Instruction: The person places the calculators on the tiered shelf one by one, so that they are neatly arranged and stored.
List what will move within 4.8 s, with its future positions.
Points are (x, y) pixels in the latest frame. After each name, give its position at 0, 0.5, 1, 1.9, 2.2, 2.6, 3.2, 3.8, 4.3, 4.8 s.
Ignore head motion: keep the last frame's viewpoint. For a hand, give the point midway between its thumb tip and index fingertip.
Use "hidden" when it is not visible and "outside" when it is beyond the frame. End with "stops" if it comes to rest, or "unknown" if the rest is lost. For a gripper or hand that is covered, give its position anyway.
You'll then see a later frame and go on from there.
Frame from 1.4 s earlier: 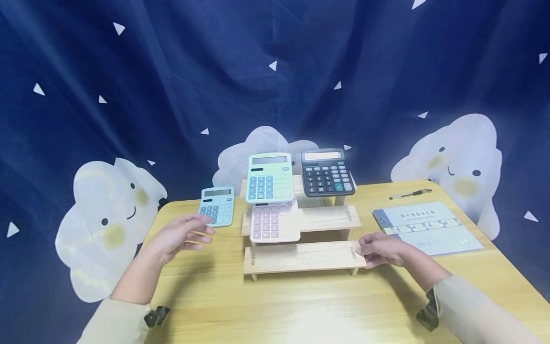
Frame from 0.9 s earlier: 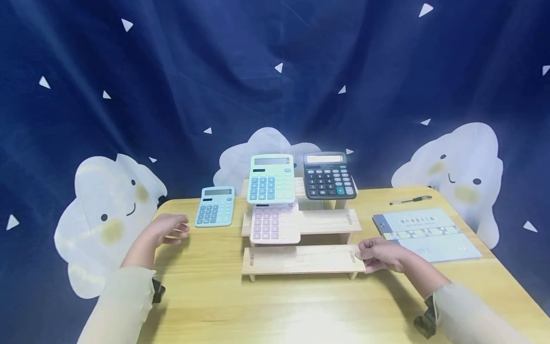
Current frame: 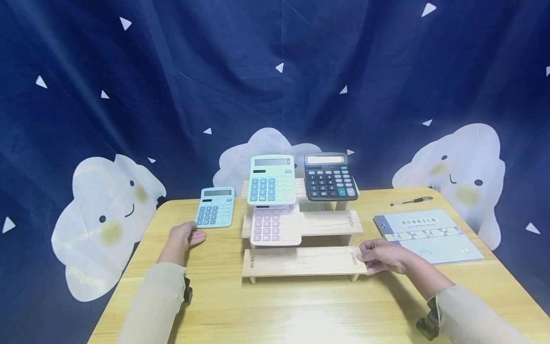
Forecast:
mint-green calculator with blue keys: (216, 208) (218, 207) (218, 206) (223, 205) (216, 197) (196, 187) (202, 179) (276, 200) (338, 241) (334, 234)
left hand: (192, 227) (197, 223) (196, 222) (203, 213) (195, 210) (172, 205) (173, 202) (243, 221) (304, 255) (310, 253)

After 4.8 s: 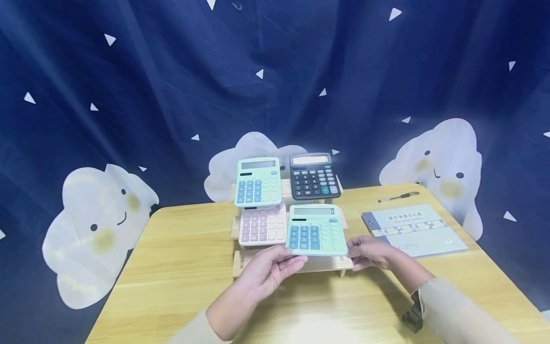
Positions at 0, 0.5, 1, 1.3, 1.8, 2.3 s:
mint-green calculator with blue keys: (315, 230) (324, 223) (314, 223) (317, 219) (314, 221) (313, 222)
left hand: (293, 250) (303, 241) (298, 241) (302, 236) (294, 239) (295, 244)

